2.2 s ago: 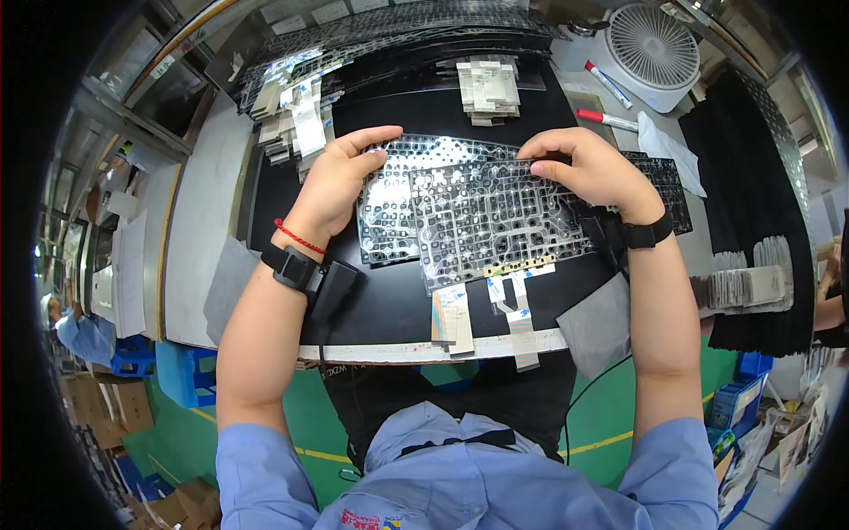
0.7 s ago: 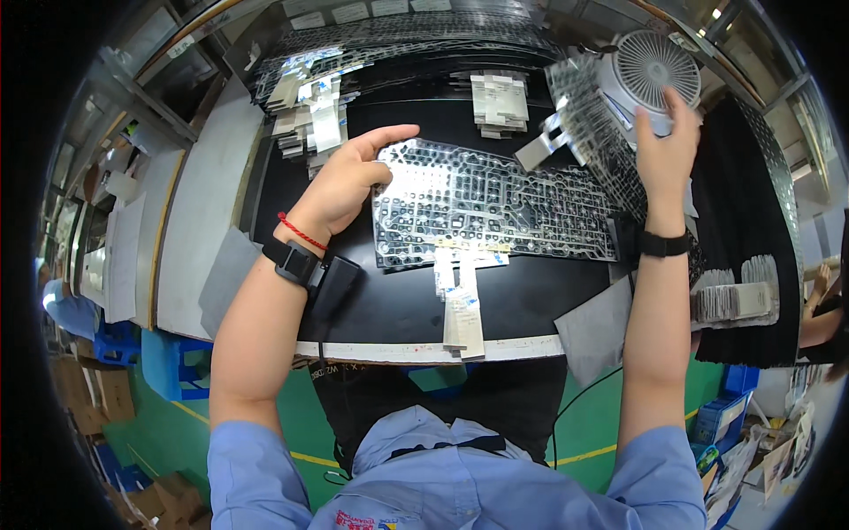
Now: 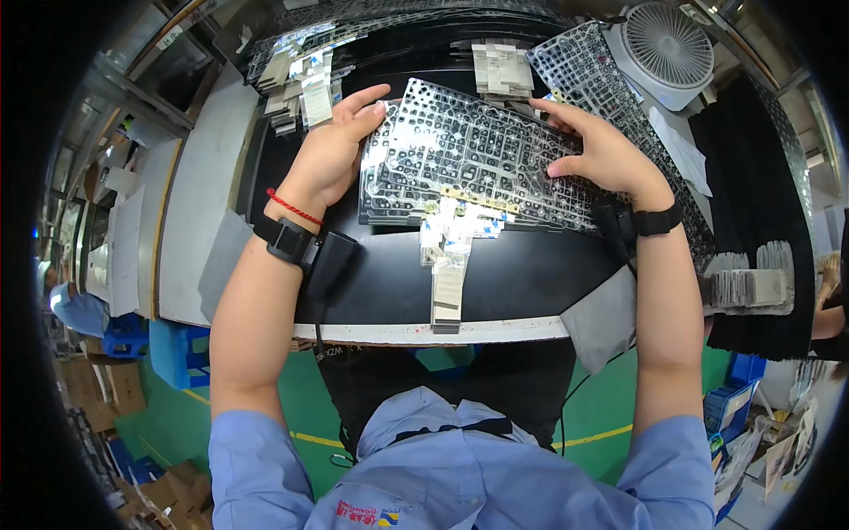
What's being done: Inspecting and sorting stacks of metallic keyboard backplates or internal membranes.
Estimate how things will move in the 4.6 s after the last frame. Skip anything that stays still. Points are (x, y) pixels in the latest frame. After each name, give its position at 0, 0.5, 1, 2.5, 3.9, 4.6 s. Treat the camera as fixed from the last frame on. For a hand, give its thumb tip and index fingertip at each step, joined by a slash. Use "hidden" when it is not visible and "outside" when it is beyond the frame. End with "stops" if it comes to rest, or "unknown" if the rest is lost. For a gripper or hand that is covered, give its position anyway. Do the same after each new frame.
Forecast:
stack of keyboard membranes: (484, 162) (482, 159) (480, 163) (479, 154) (482, 144) (476, 141)
left hand: (381, 107)/(392, 91) (393, 120)/(407, 103) (393, 114)/(397, 106) (385, 119)/(400, 96) (385, 113)/(408, 93) (381, 111)/(390, 94)
right hand: (550, 172)/(533, 104) (552, 166)/(546, 117) (546, 166)/(536, 108) (562, 146)/(551, 116) (562, 141)/(568, 130) (563, 140)/(561, 122)

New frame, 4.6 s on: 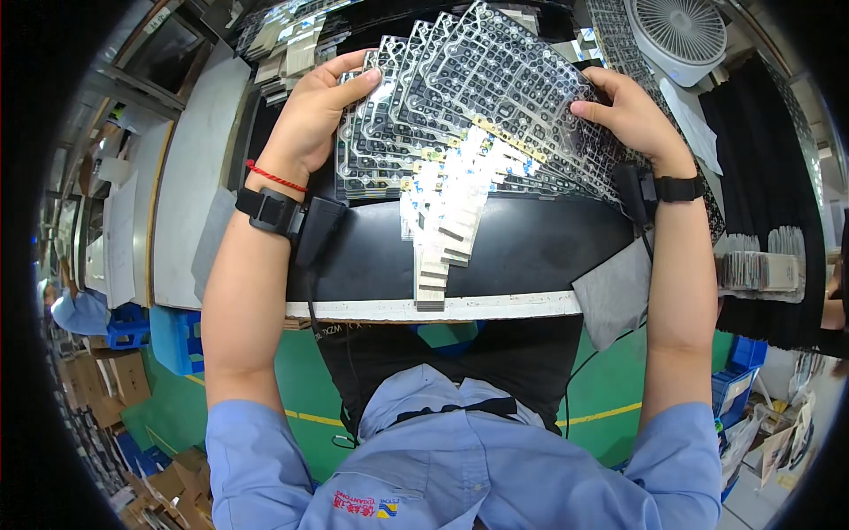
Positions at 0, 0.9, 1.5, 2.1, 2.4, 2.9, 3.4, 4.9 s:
right hand: (572, 108)/(570, 89) (565, 109)/(562, 85) (561, 114)/(565, 90) (560, 114)/(565, 88) (564, 113)/(569, 86) (567, 109)/(574, 82) (569, 105)/(576, 80) (566, 102)/(577, 73)

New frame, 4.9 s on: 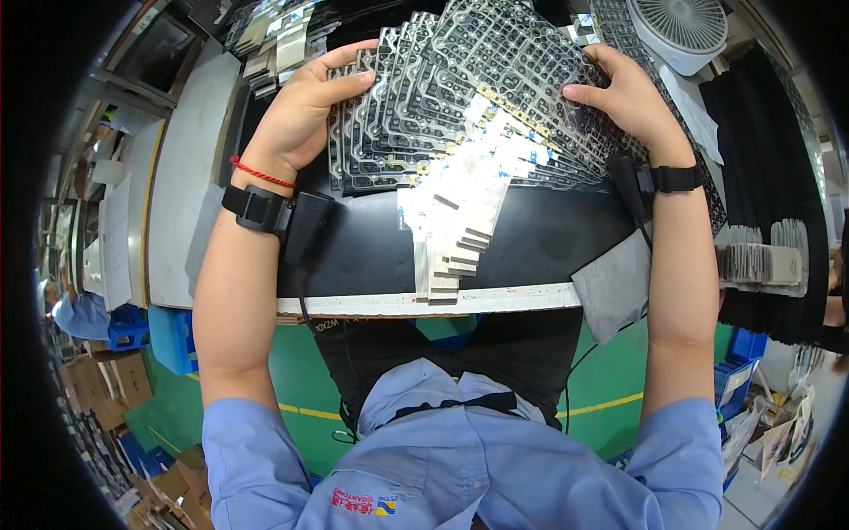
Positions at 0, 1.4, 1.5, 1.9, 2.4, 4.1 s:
left hand: (368, 75)/(384, 47) (379, 68)/(384, 51) (380, 71)/(388, 53) (381, 75)/(392, 53) (377, 73)/(390, 56) (421, 144)/(423, 46)
right hand: (564, 89)/(575, 60) (557, 95)/(560, 64) (557, 94)/(561, 63) (563, 90)/(566, 57) (563, 93)/(569, 61) (550, 80)/(557, 50)

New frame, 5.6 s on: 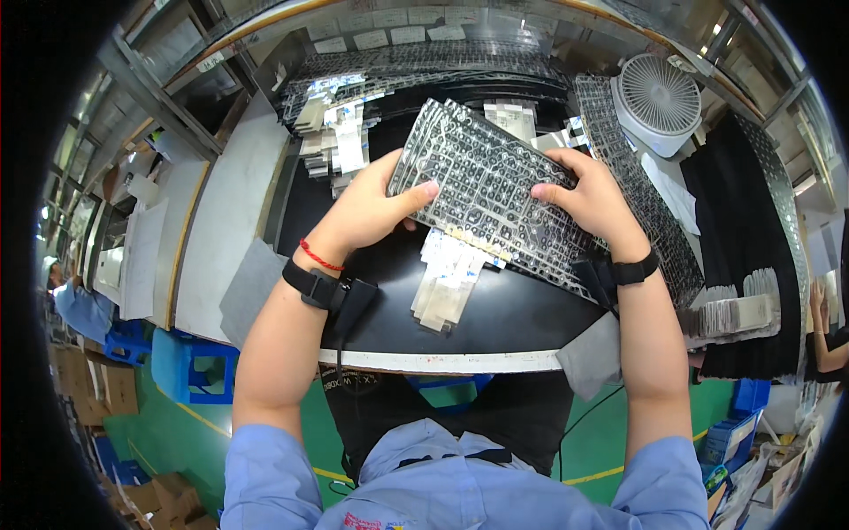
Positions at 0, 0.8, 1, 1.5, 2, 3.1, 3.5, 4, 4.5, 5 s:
single keyboard membrane sheet: (629, 175) (629, 175) (629, 175) (585, 136) (621, 135) (480, 235) (465, 243) (461, 242) (455, 248) (454, 245)
stack of keyboard membranes: (497, 192) (412, 106) (413, 92) (403, 70) (422, 61) stops
white wiping cloth: (671, 189) (671, 189) (671, 189) (671, 189) (671, 189) (678, 205) (665, 156) (625, 127) (607, 107) (614, 123)
left hand: (437, 185)/(436, 173) (270, 122)/(274, 115) (259, 133)/(264, 125) (257, 91)/(268, 94) (333, 74)/(337, 61) (351, 250)/(373, 255) (361, 282)/(379, 281) (364, 285)/(381, 289) (334, 287)/(354, 275) (310, 293)/(300, 267)
right hand: (534, 195)/(541, 160) (622, 131)/(628, 121) (606, 140)/(621, 130) (597, 150)/(618, 143) (635, 135)/(638, 120) (644, 176)/(650, 173) (680, 146)/(670, 154) (610, 87)/(623, 97) (609, 90)/(606, 86) (615, 87)/(608, 79)

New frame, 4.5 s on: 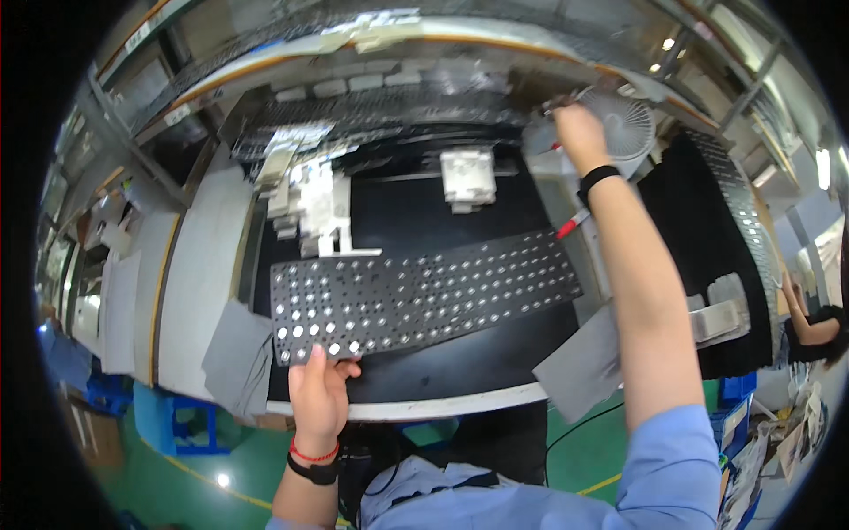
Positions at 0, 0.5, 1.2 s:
left hand: (313, 345)/(330, 331) (289, 350)/(277, 324) (312, 366)/(308, 344)

